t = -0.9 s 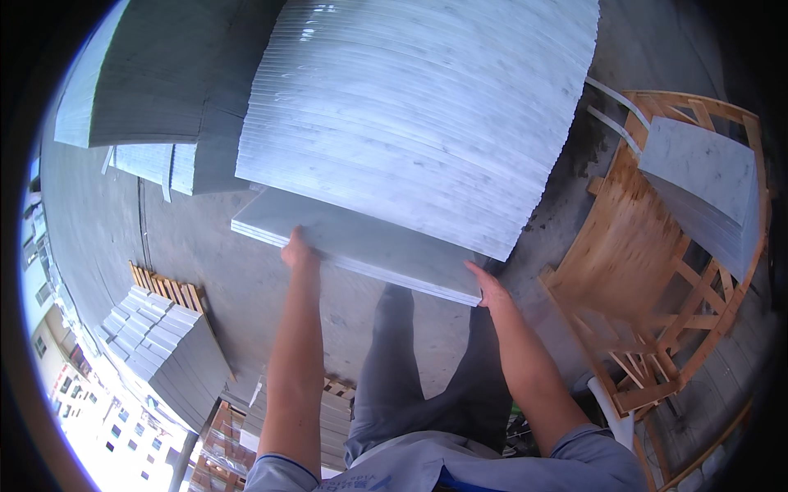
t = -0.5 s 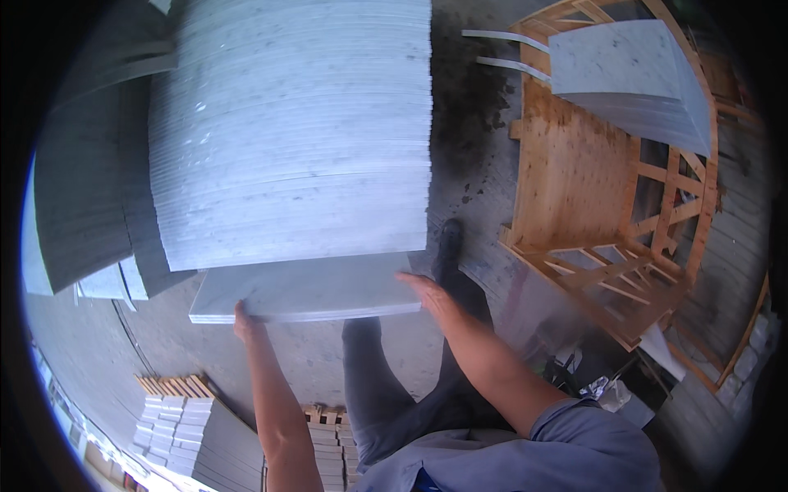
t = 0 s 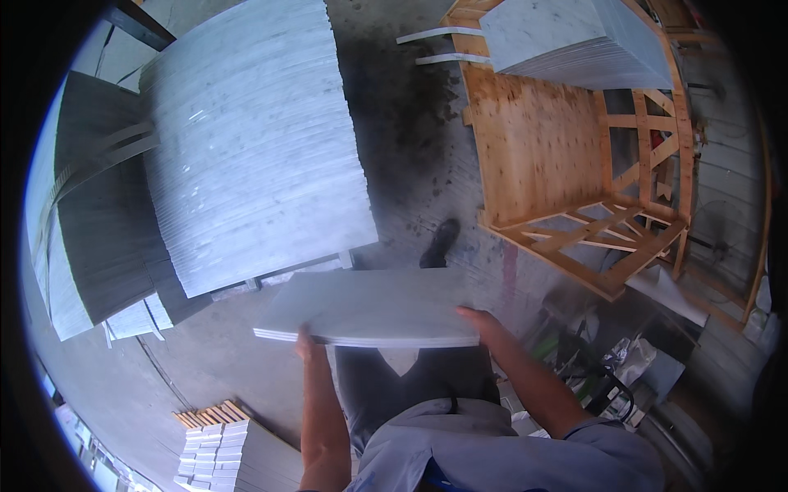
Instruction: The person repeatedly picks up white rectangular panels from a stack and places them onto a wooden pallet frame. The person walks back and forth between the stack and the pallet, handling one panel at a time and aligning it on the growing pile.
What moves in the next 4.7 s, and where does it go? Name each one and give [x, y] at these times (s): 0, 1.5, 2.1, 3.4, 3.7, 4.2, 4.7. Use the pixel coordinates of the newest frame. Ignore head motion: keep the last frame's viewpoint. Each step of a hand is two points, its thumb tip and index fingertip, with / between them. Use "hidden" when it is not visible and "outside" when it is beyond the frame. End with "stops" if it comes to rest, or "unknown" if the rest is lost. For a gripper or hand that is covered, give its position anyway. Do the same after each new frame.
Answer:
bundle of white marble panels: [369, 309] [495, 186] [521, 120] [527, 29] [523, 39] [530, 21] [529, 10]
left hand: [305, 321]/[306, 320] [454, 128]/[442, 123] [493, 60]/[481, 65] [531, 42]/[525, 42] [525, 15]/[514, 11] outside outside
right hand: [459, 308]/[453, 313] [562, 280]/[543, 284] [571, 217]/[554, 219] [575, 74]/[559, 71] [550, 93]/[538, 93] [547, 47]/[549, 51] [553, 40]/[544, 39]

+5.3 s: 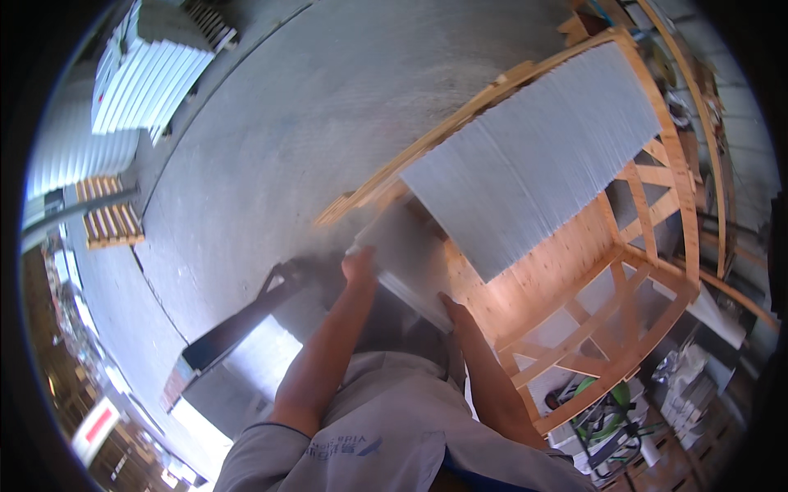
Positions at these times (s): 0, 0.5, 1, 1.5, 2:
bundle of white marble panels: [404, 263] [406, 256] [413, 263] [428, 247] [436, 236]
left hand: [371, 245]/[369, 249] [379, 219]/[379, 227] [381, 220]/[379, 223] [387, 203]/[394, 208] [413, 196]/[405, 198]
right hand: [442, 294]/[436, 303] [445, 283]/[438, 289] [447, 283]/[440, 284] [471, 288]/[454, 288] [470, 315]/[456, 317]

